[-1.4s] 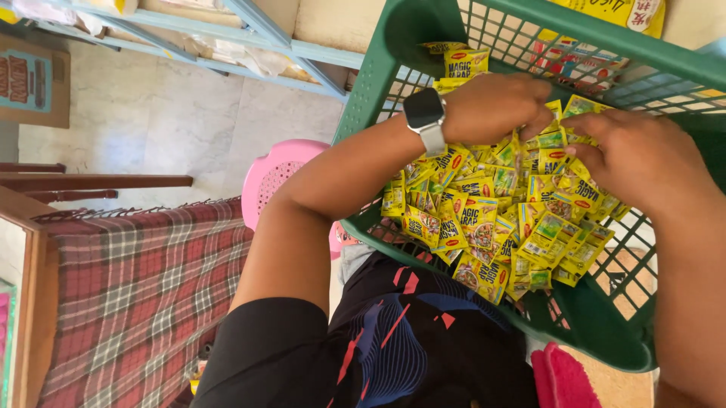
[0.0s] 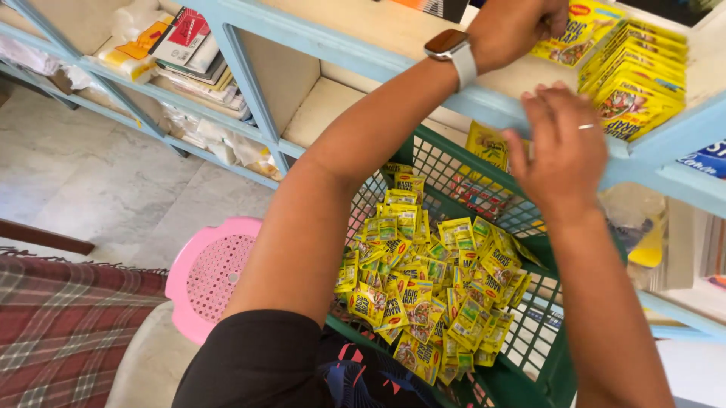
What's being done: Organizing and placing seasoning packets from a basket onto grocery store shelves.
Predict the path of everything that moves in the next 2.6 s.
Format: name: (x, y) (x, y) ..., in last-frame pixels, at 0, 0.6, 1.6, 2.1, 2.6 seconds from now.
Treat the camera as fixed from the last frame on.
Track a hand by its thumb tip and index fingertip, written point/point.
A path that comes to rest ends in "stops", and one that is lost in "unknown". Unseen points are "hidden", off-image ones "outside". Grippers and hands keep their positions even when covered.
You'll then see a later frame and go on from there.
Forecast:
left hand: (553, 25)/(561, 21) (538, 35)/(550, 29) (546, 32)/(564, 20) (551, 36)/(548, 30) unknown
right hand: (515, 129)/(534, 103) (509, 79)/(526, 56) (503, 74)/(535, 42) (504, 71)/(541, 34) (503, 174)/(502, 163)

